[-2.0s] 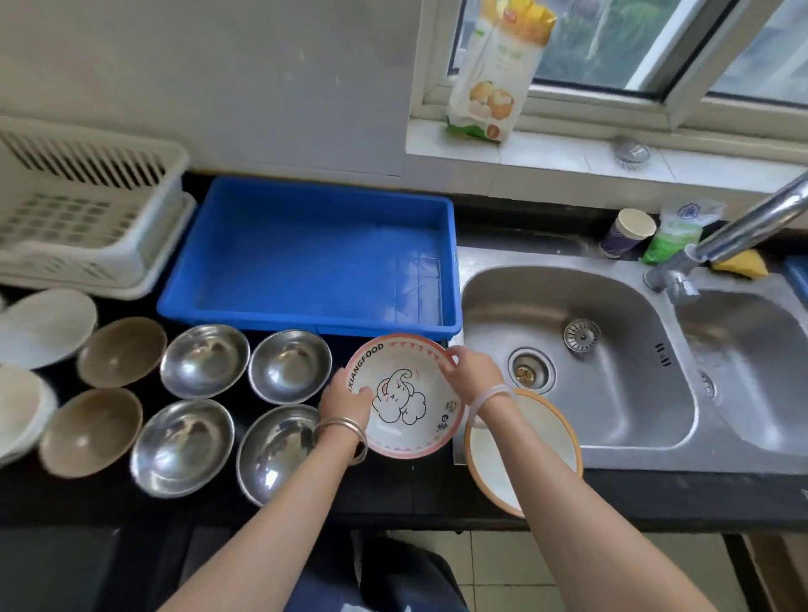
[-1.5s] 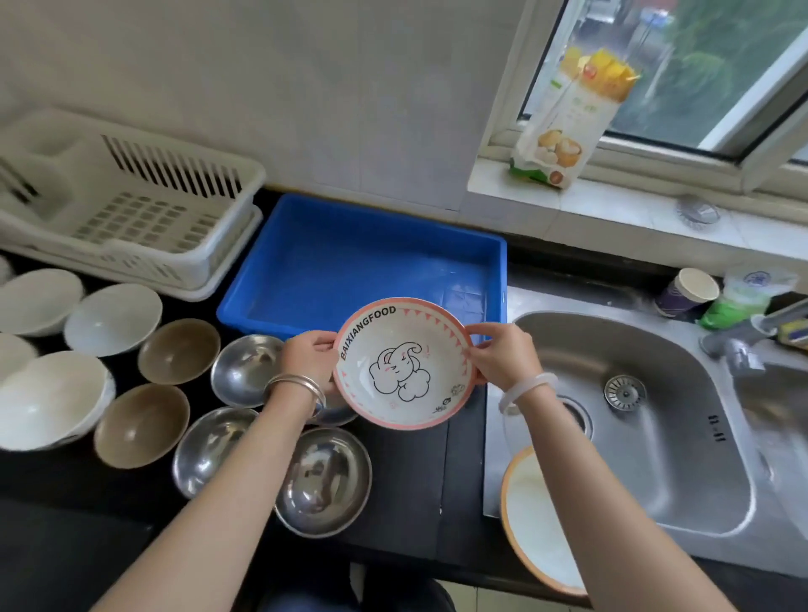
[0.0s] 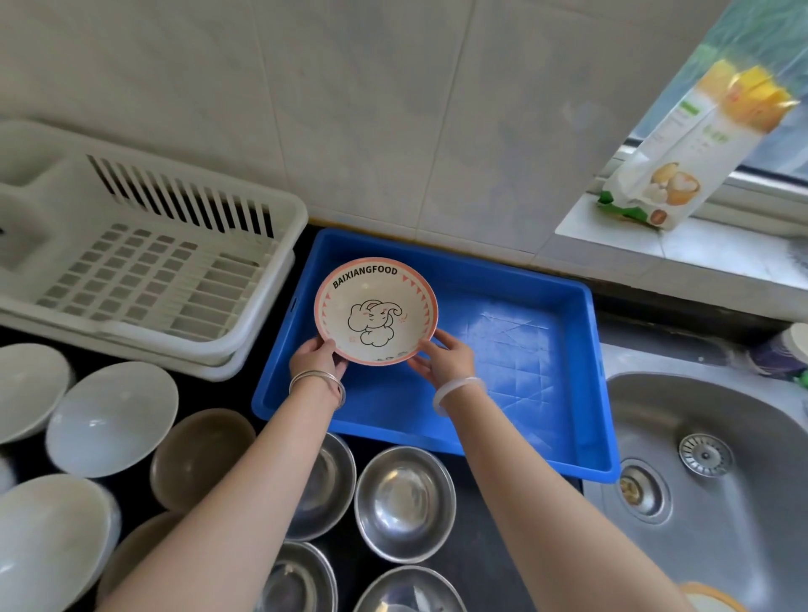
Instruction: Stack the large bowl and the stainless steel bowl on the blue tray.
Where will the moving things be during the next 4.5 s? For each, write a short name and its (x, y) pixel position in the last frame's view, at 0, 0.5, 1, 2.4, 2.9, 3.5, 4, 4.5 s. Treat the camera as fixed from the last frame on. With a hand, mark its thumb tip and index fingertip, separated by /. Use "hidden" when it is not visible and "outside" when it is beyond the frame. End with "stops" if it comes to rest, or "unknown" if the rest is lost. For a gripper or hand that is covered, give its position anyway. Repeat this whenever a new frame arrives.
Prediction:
pink-rimmed cartoon bowl: (375, 310) (368, 299) (372, 328) stops
orange-rimmed large bowl: (712, 599) (712, 599) (712, 599) (508, 392) (386, 286) (371, 291) stops
stainless steel bowl: (410, 593) (410, 593) (410, 593) (410, 593) (410, 593) (410, 593) (410, 593) outside
left hand: (339, 345)/(334, 332) (337, 335)/(331, 319) (461, 431)/(452, 410) (450, 395)/(445, 385) (339, 300)/(335, 292) (324, 304)/(321, 294) (336, 377)/(329, 363) (367, 606)/(359, 562)
right hand: (417, 342)/(424, 327) (411, 326)/(415, 315) (540, 422)/(523, 413) (578, 398)/(570, 395) (440, 282)/(432, 277) (425, 286)/(419, 282) (451, 338)/(437, 340) (450, 505)/(448, 489)

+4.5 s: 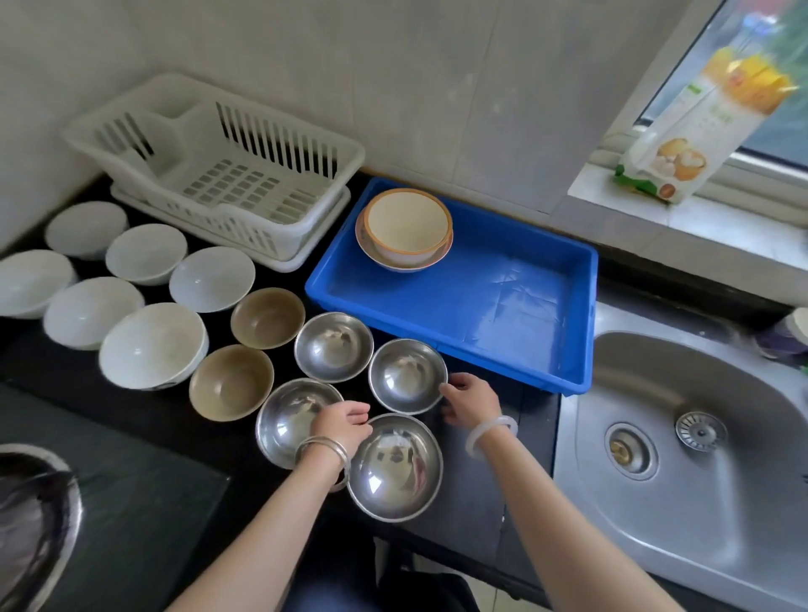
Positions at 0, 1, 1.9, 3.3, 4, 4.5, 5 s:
stainless steel bowl: (408, 375) (444, 401) (429, 398) (494, 247) stops
stainless steel bowl: (394, 467) (410, 413) (426, 422) (489, 264) (489, 257) stops
left hand: (366, 431)/(365, 408) (390, 387)/(397, 377) (394, 398)/(396, 383) (464, 264)/(462, 261) (463, 259)/(457, 258) (387, 316)/(382, 305) (275, 428)/(263, 416)
right hand: (442, 386)/(443, 380) (482, 410)/(477, 411) (463, 406)/(466, 402) (516, 262)/(516, 265) (522, 255)/(516, 257) (433, 319)/(425, 324) (372, 356)/(362, 355)

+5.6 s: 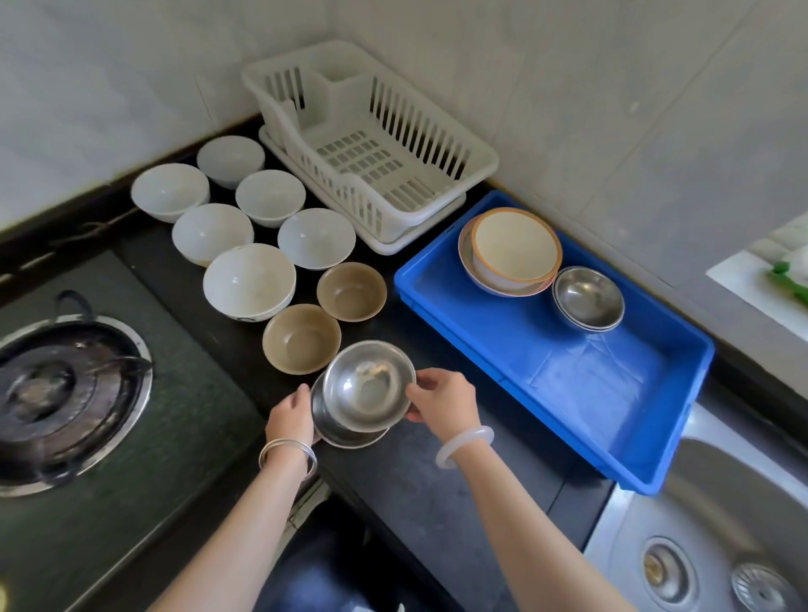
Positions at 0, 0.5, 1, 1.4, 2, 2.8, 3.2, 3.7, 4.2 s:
stainless steel bowl: (369, 385) (356, 401) (410, 364) (561, 313) (600, 292) stops
stainless steel bowl: (343, 419) (354, 411) (408, 372) (554, 322) (592, 302) stops
left hand: (306, 385)/(318, 390) (314, 401)/(321, 398) (369, 353)/(378, 356) (521, 304)/(524, 302) (572, 299)/(569, 294) (570, 309)/(559, 296) (497, 312)/(497, 301) (308, 361)/(300, 334) (279, 364)/(267, 341)
right hand: (408, 383)/(404, 378) (395, 393)/(396, 381) (446, 367)/(441, 359) (596, 333)/(590, 327) (633, 306)/(627, 304) (639, 307)/(619, 319) (570, 322)/(553, 324) (378, 310)/(389, 304) (387, 307)/(375, 309)

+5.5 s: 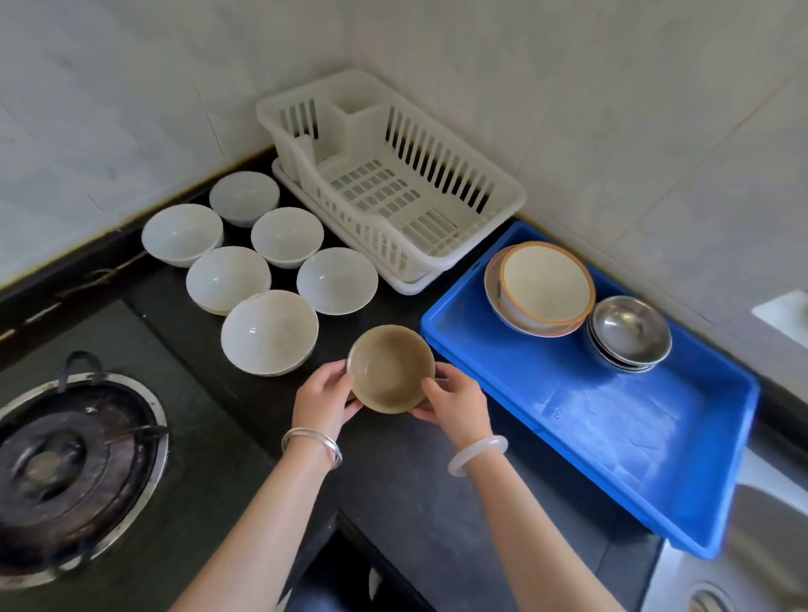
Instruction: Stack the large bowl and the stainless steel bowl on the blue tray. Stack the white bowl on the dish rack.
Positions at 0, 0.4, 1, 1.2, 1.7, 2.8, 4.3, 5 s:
small brown bowl: (391, 368) (589, 372) (676, 406) (677, 397) (682, 386) (691, 385) stops
small brown bowl: (390, 376) (584, 378) (675, 411) (678, 401) (688, 390) (689, 392) (689, 392) hidden
white bowl: (337, 280) (337, 280) (337, 280) (337, 280) (337, 280) (337, 280) (276, 315) (276, 331)
patterned white bowl: (269, 332) (269, 332) (269, 332) (269, 332) (269, 332) (269, 332) (272, 354) (283, 345)
left hand: (355, 370)/(357, 359) (563, 367)/(561, 354) (654, 405)/(655, 394) (657, 396)/(664, 384) (662, 392)/(668, 383) (466, 362)/(466, 346) (222, 355)/(228, 342) (239, 355)/(231, 339)
right hand: (422, 378)/(422, 361) (612, 406)/(612, 391) (681, 440)/(685, 435) (684, 433)/(685, 426) (704, 421)/(701, 414) (517, 375)/(500, 374) (316, 313)/(304, 313) (311, 325)/(322, 309)

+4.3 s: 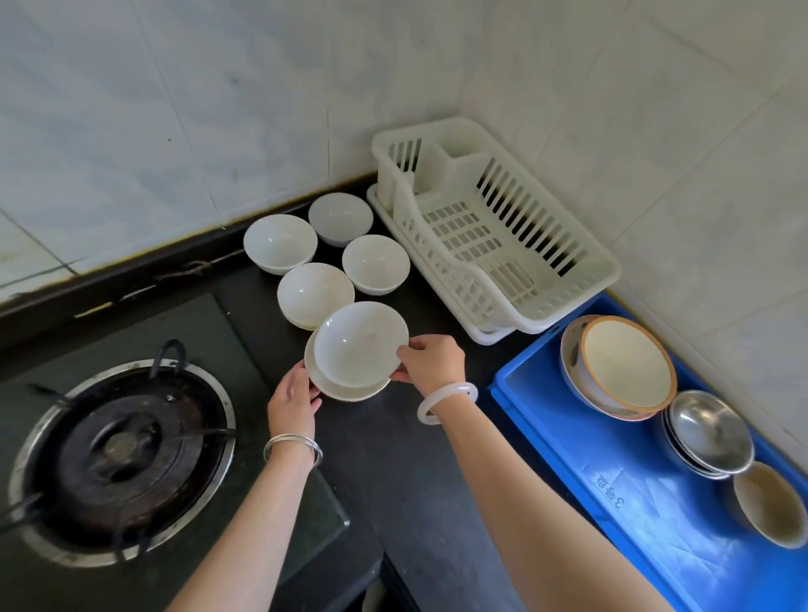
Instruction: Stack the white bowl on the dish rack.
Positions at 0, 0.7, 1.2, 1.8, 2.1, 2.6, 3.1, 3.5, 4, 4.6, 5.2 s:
white bowl: (361, 343) (353, 357) (356, 356) (478, 214) (489, 197) (474, 205) (475, 200) stops
patterned white bowl: (338, 376) (350, 368) (355, 364) (477, 238) (488, 216) (472, 221) stops
white bowl: (375, 264) (375, 264) (375, 264) (375, 264) (375, 264) (375, 264) (375, 264) (375, 264) (375, 264) (378, 265) (320, 284)
white bowl: (314, 294) (314, 294) (314, 294) (314, 294) (314, 294) (314, 294) (314, 294) (314, 294) (314, 294) (316, 299) (315, 313)
left hand: (303, 372)/(307, 359) (317, 375)/(310, 356) (319, 365)/(315, 349) (440, 212)/(438, 196) (459, 195)/(464, 186) (449, 205)/(451, 198) (451, 195)/(453, 194) (450, 183)/(456, 188) (345, 282)/(336, 266) (295, 319)/(281, 297) (271, 301)/(280, 293)
right hand: (403, 351)/(393, 350) (392, 360)/(400, 344) (390, 363)/(385, 350) (514, 229)/(511, 222) (516, 211)/(512, 213) (501, 216)/(494, 220) (506, 204)/(495, 212) (518, 186)/(505, 191) (411, 276)/(400, 284) (402, 283)/(396, 276) (355, 281)/(351, 282)

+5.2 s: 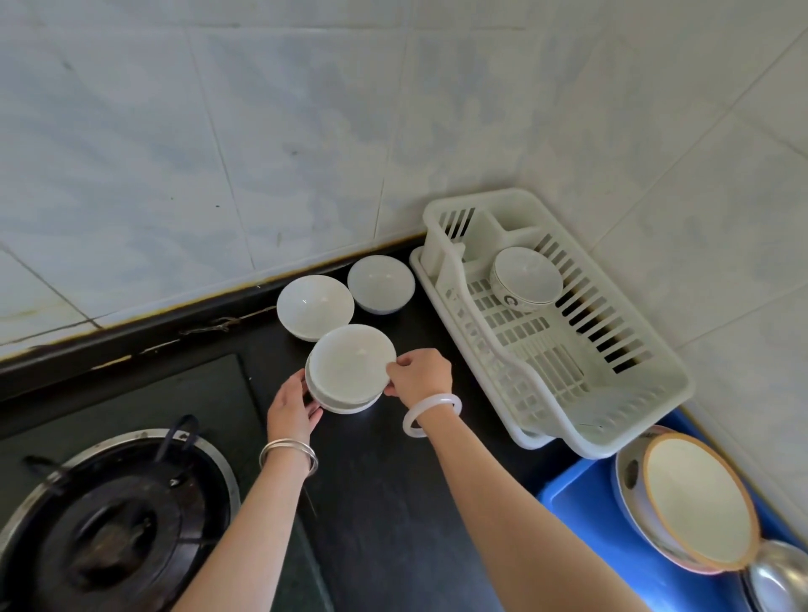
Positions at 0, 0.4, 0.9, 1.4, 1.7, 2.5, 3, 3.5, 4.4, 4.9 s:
white bowl: (352, 362) (349, 368) (368, 360) (555, 306) (581, 333) (578, 348) (591, 349) stops
white bowl: (342, 390) (346, 387) (367, 374) (551, 329) (576, 354) (575, 368) (574, 364) stops
white bowl: (381, 283) (381, 283) (381, 283) (381, 283) (381, 283) (381, 283) (381, 283) (381, 283) (334, 287) (318, 301)
left hand: (298, 378)/(308, 366) (321, 391)/(310, 368) (337, 375)/(332, 347) (521, 307)/(526, 286) (554, 327)/(563, 316) (557, 344)/(562, 332) (487, 310)/(488, 296) (312, 331)/(282, 312) (280, 319)/(283, 310) (288, 319)/(280, 303)
right hand: (392, 365)/(387, 369) (384, 374)/(384, 370) (405, 345)/(402, 354) (603, 296)/(586, 318) (614, 320)/(604, 332) (612, 340)/(606, 347) (561, 307)/(548, 315) (400, 299)/(404, 309) (370, 291)/(366, 296) (349, 299)/(352, 302)

